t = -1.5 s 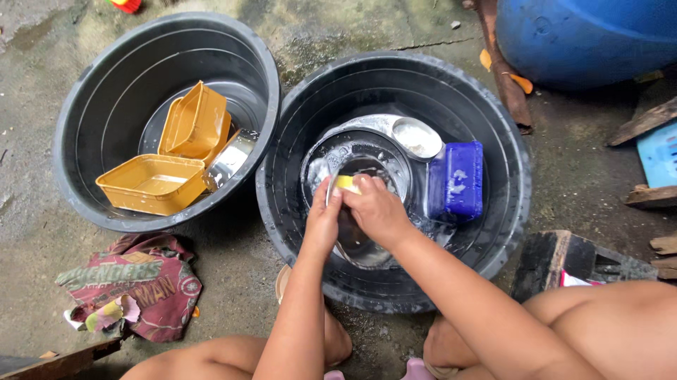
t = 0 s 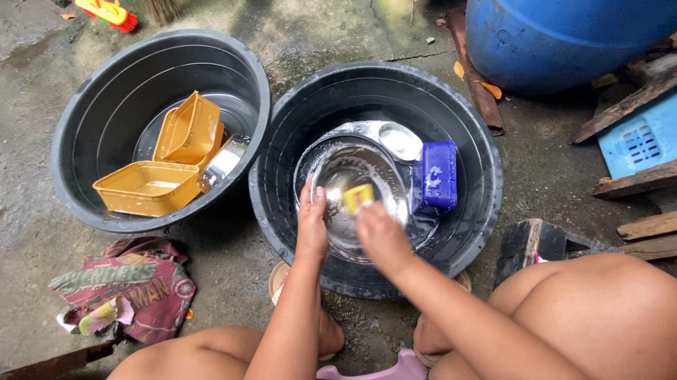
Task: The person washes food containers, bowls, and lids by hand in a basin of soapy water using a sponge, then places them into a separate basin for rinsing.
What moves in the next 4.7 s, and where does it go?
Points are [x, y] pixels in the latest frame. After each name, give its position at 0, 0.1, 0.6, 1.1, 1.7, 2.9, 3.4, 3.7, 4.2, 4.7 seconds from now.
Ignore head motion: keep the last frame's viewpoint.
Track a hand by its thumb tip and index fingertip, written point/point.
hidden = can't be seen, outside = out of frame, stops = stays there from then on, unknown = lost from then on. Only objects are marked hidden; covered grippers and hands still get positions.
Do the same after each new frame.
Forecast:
stainless steel bowl: [360, 198] [362, 194] [362, 199] [382, 223] [228, 121] [357, 155] [349, 184] [366, 199] [360, 206] [203, 150]
yellow sponge: [358, 196] [340, 212] [383, 200] [378, 182] [365, 198] [416, 182] [357, 194] [379, 180] [379, 202] [379, 229]
left hand: [320, 187]/[322, 172] [325, 190]/[325, 174] [339, 191]/[336, 171] [363, 203]/[364, 185] [223, 133]/[186, 122] [278, 178]/[306, 167] [294, 177]/[313, 176] [335, 179]/[344, 186] [333, 183]/[342, 190] [168, 172]/[178, 156]
right hand: [367, 214]/[364, 208] [345, 239]/[339, 224] [379, 229]/[380, 219] [386, 184]/[376, 178] [378, 197]/[375, 196] [412, 165]/[406, 152] [368, 205]/[360, 181] [378, 192]/[378, 191] [376, 201]/[385, 199] [378, 231]/[382, 235]

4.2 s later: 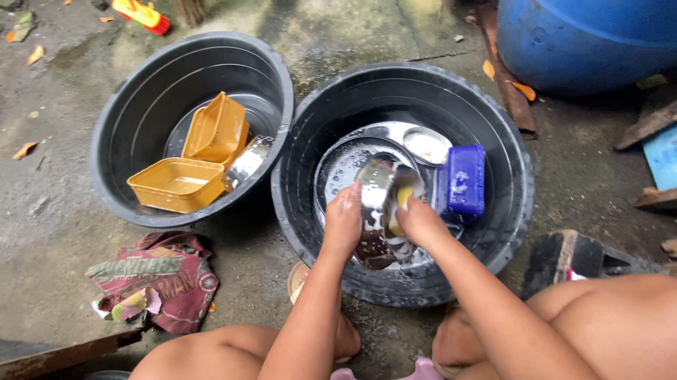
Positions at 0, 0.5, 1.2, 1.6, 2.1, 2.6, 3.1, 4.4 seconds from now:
stainless steel bowl: [383, 211] [230, 150] [243, 155] stops
yellow sponge: [402, 205] [401, 232] [394, 265] [421, 149] [410, 155] [390, 191] [391, 206] [408, 275]
small oval metal tin: [427, 145] [427, 145] [427, 145] [425, 135] [421, 135] [381, 196] [394, 228] [386, 227]
left hand: [356, 186]/[365, 193] [197, 170]/[207, 154] [338, 189]/[340, 189] [366, 199]/[367, 203] [370, 188]/[372, 193] [361, 188]/[359, 184] [373, 210]/[370, 196] [365, 205]/[365, 195]
right hand: [400, 204]/[408, 202] [400, 234]/[404, 237] [402, 257]/[403, 253] [422, 156]/[427, 144] [415, 165]/[417, 161] [391, 199]/[397, 194] [401, 221]/[399, 215] [401, 258]/[403, 256]

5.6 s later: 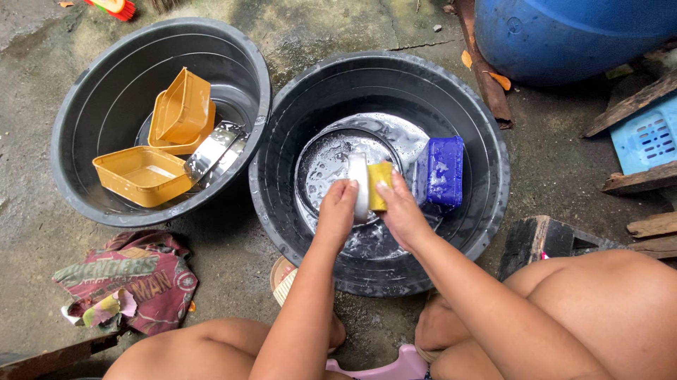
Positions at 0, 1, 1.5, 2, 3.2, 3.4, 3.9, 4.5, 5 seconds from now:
yellow sponge: [380, 185] [392, 211] [355, 251] [363, 185] [341, 221] [344, 220] [334, 218] [367, 182] [393, 176]
small oval metal tin: [359, 188] [340, 203] [332, 201] [353, 201] [339, 182] [356, 187] [366, 199] [359, 205] [369, 206]
left hand: [356, 186]/[364, 185] [317, 184]/[329, 191] [305, 192]/[317, 196] [338, 187]/[344, 199] [299, 183]/[322, 174] [315, 180]/[337, 181] [329, 186]/[350, 191] [334, 181]/[351, 187] [353, 185]/[360, 196]
right hand: [381, 184]/[379, 164] [399, 223]/[396, 201] [369, 258]/[359, 242] [367, 191]/[364, 179] [343, 235]/[345, 208] [345, 240]/[335, 214] [347, 238]/[340, 218] [367, 193]/[361, 179] [398, 177]/[393, 171]

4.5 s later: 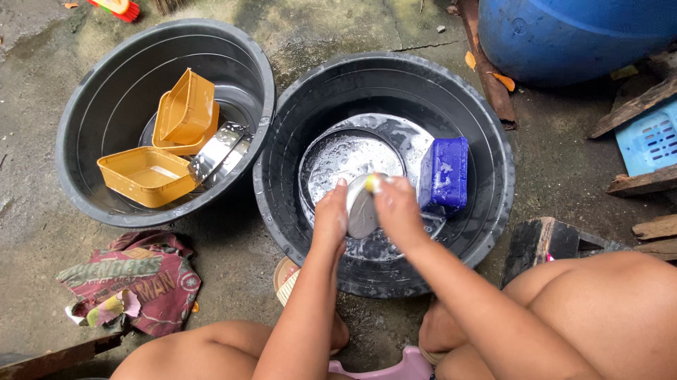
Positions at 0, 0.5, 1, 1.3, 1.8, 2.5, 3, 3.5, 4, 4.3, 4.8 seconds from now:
yellow sponge: [371, 184] [397, 178] [381, 227] [365, 224] [393, 235] [382, 190] [369, 167] [362, 144] [351, 140] [374, 174] [339, 143]
small oval metal tin: [363, 207] [373, 208] [367, 187] [329, 158] [196, 155] stops
left hand: [338, 183]/[355, 188] [357, 187]/[364, 198] [334, 178]/[352, 183] [339, 168]/[331, 184] [204, 167]/[197, 164] [327, 209]/[307, 211] [318, 202]/[302, 198] [317, 199]/[303, 197] [313, 189]/[302, 188] [312, 182]/[303, 181] [315, 179]/[306, 181]
right hand: [372, 195]/[365, 180] [403, 179]/[398, 173] [382, 210]/[378, 211] [367, 211]/[361, 214] [394, 225]/[391, 225] [382, 194]/[384, 182] [368, 188]/[357, 190] [356, 155]/[350, 143] [366, 149]/[349, 132] [385, 192]/[380, 167] [348, 146]/[346, 146]

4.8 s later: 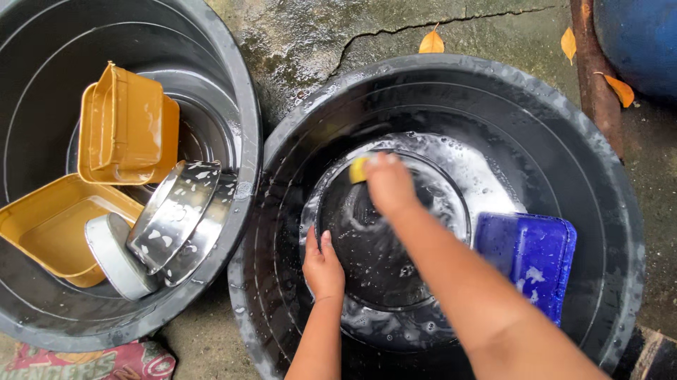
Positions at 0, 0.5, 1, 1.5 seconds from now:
yellow sponge: [361, 169] [394, 264] [393, 169] [367, 195]
right hand: [373, 175]/[370, 172] [393, 275]/[401, 262] [406, 177]/[401, 176] [380, 201]/[379, 207]

